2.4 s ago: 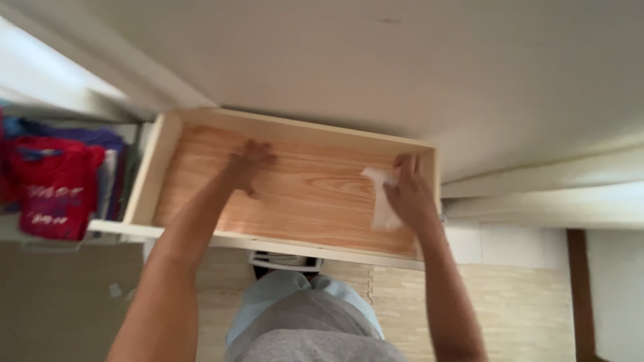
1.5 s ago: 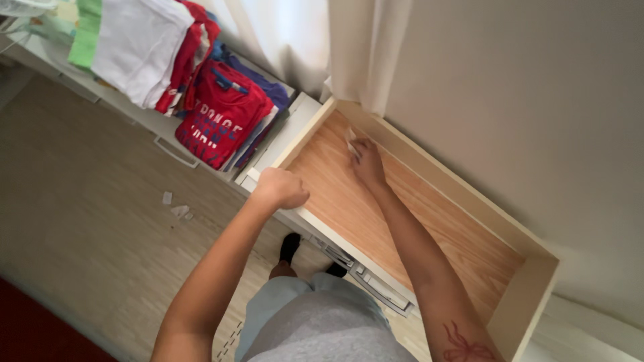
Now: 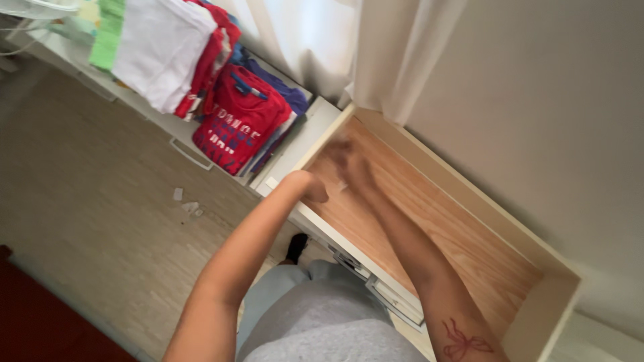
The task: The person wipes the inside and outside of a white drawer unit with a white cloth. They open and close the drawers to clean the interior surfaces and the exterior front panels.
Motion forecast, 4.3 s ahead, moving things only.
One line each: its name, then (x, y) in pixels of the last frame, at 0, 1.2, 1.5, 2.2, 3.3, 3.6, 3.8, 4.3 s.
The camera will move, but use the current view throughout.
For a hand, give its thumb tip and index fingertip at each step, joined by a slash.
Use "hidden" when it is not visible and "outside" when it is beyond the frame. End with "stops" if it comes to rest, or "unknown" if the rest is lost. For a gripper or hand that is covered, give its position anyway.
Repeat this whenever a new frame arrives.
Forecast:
white drawer with wood-grain bottom: (428, 229) (416, 223) (427, 228) (411, 230) (401, 215) (401, 220) (395, 220) (396, 218)
white cleaning wipe: (340, 173) (495, 259) (459, 294) hidden (413, 276) (400, 266) (389, 287) (388, 282)
white cleaning wipe: (272, 211) (272, 211) (272, 211) (272, 211) (280, 207) (272, 208) (264, 211) (198, 169)
left hand: (320, 197)/(316, 199) (360, 236)/(357, 231) (397, 283)/(386, 264) (282, 175)/(282, 169) (273, 201)/(271, 202) (260, 201)/(262, 203) (252, 207)/(254, 210) (197, 170)/(197, 173)
right hand: (347, 148)/(333, 153) (496, 258)/(500, 253) (461, 281)/(463, 280) (305, 218)/(322, 206) (421, 273)/(422, 281) (400, 260)/(403, 270) (369, 273)/(390, 271) (368, 275)/(388, 274)

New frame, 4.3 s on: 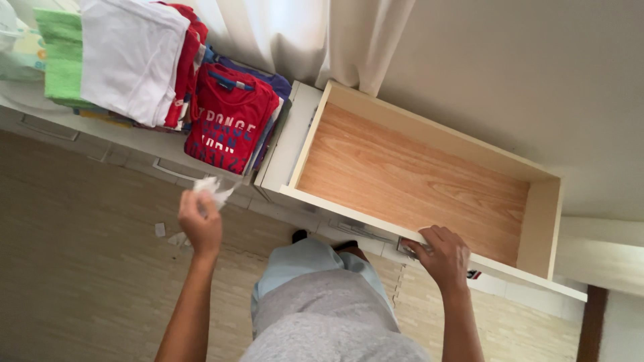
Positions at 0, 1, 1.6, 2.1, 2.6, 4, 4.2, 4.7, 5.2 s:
white drawer with wood-grain bottom: (416, 184) (429, 188) (435, 192) (457, 201) (471, 188) (422, 190) (421, 191) (422, 188) (417, 193)
white cleaning wipe: (423, 243) (419, 236) (429, 247) (437, 256) (465, 166) (468, 160) (513, 178) (521, 189) (509, 247)
white cleaning wipe: (211, 191) (283, 136) (311, 85) (334, 94) hidden hidden hidden hidden hidden
left hand: (208, 192)/(209, 196) (293, 158)/(289, 148) (322, 96)/(311, 100) (344, 109)/(344, 106) (487, 203)/(491, 187) (397, 254)/(390, 239) stops
right hand: (403, 243)/(420, 236) (397, 251)/(418, 246) (398, 255)/(421, 251) (445, 237)/(441, 243) (475, 165)/(468, 158) (477, 148)/(475, 157) (522, 163)/(516, 168) (526, 184)/(517, 187) (506, 243)/(502, 242)

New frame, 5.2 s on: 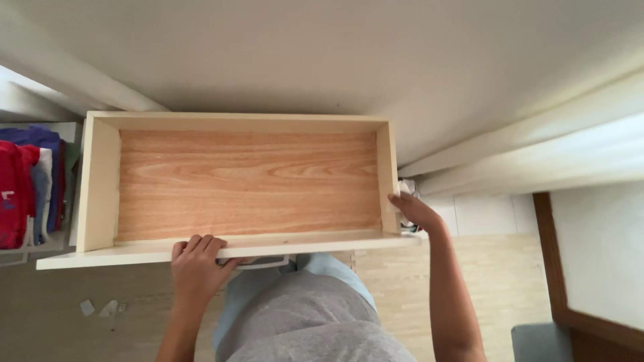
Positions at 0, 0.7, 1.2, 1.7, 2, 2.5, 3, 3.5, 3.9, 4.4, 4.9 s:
white drawer with wood-grain bottom: (247, 187) (237, 207) (246, 214) (246, 212) (224, 211) (266, 185) (259, 178) (260, 176) (273, 182) (274, 190) (277, 192)
white cleaning wipe: (401, 199) (400, 232) (350, 238) (362, 233) (274, 238) (127, 244) (254, 230) (261, 236) (313, 240) (418, 229) (392, 236)
left hand: (241, 258)/(223, 247) (211, 266)/(199, 251) (207, 269)/(191, 262) (206, 269)/(189, 257) (180, 272)/(177, 254) (159, 250)/(162, 234) (208, 247)/(220, 226) (229, 249)/(246, 225) (264, 253)/(279, 233) (286, 255)/(295, 234) (303, 261)/(307, 244)
right hand: (393, 197)/(397, 197) (385, 243)/(399, 227) (342, 258)/(353, 237) (361, 240)/(364, 233) (274, 242)/(280, 242) (123, 262)/(136, 261) (244, 246)/(264, 233) (245, 256)/(259, 243) (304, 259)/(316, 246) (412, 239)/(416, 231) (392, 239)/(391, 239)

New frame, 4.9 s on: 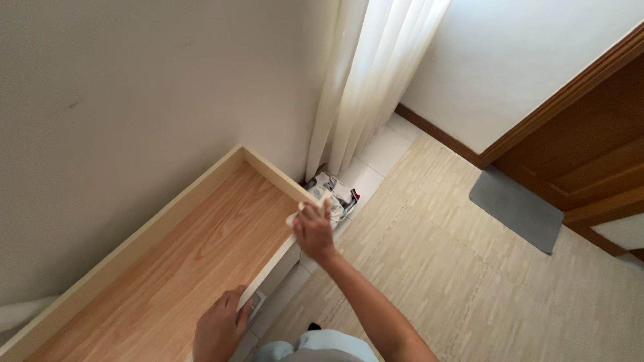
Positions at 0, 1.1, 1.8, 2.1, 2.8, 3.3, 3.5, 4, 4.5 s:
white drawer with wood-grain bottom: (176, 277) (141, 306) (184, 275) (186, 270) (170, 286) (169, 288) (158, 293) (157, 294) (158, 289)
white cleaning wipe: (295, 217) outside (275, 235) (301, 207) (254, 261) outside outside outside (173, 336)
left hand: (249, 302)/(242, 287) outside (266, 305)/(251, 281) (286, 288)/(268, 264) (221, 354)/(212, 320) outside outside outside outside
right hand: (296, 220)/(297, 220) outside (285, 248)/(279, 234) (309, 218)/(305, 208) (256, 272)/(255, 258) outside outside outside (173, 349)/(185, 338)

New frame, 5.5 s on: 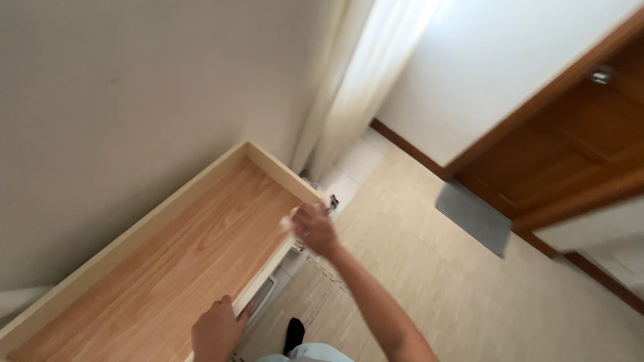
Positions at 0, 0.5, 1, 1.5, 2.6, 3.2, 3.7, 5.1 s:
white drawer with wood-grain bottom: (176, 269) (174, 294) (158, 274) (125, 293) (139, 283) (151, 282) (124, 329) (116, 352)
white cleaning wipe: (288, 223) (298, 199) (232, 202) (128, 264) (187, 251) (218, 200) (77, 318) (70, 334)
left hand: (252, 307)/(229, 309) (213, 327)/(199, 322) outside outside outside (197, 316)/(189, 319) outside outside
right hand: (294, 224)/(293, 222) (290, 175)/(297, 182) (221, 208)/(221, 190) (123, 262)/(116, 242) (182, 254)/(172, 248) (209, 200)/(197, 182) (78, 321)/(51, 309) (83, 342)/(56, 342)

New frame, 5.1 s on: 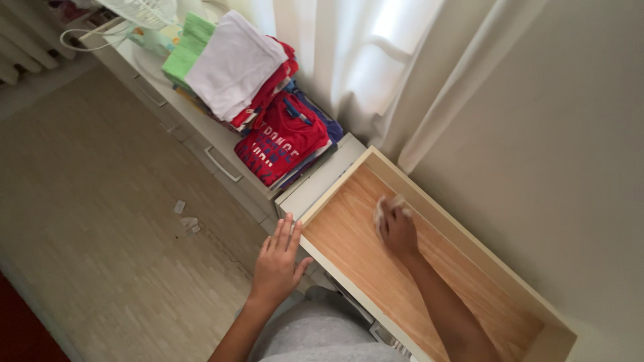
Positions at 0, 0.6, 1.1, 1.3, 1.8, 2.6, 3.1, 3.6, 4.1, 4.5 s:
white drawer with wood-grain bottom: (418, 271) (433, 285) (437, 274) (437, 276) (439, 279) (425, 283) (422, 281) (427, 275) (442, 277) (462, 282)
white cleaning wipe: (385, 210) (373, 202) (451, 260) (481, 291) (464, 274) (323, 229) (376, 305) (394, 318) (415, 319) (460, 284)
left hand: (311, 259)/(298, 221) (313, 263)/(308, 227) (334, 284)/(345, 235) (348, 304)/(361, 254) (359, 311)/(368, 263) (324, 288)/(320, 260) (332, 284)/(321, 262) (334, 278)/(320, 261) (349, 268)/(330, 251) (380, 230)/(353, 214)
right hand: (378, 218)/(380, 203) (371, 203)/(378, 188) (454, 263)/(455, 250) (487, 293)/(491, 281) (462, 275)/(477, 273) (329, 243)/(323, 233) (383, 302)/(379, 300) (382, 345)/(401, 316) (408, 349)/(425, 315) (454, 330)/(466, 276)

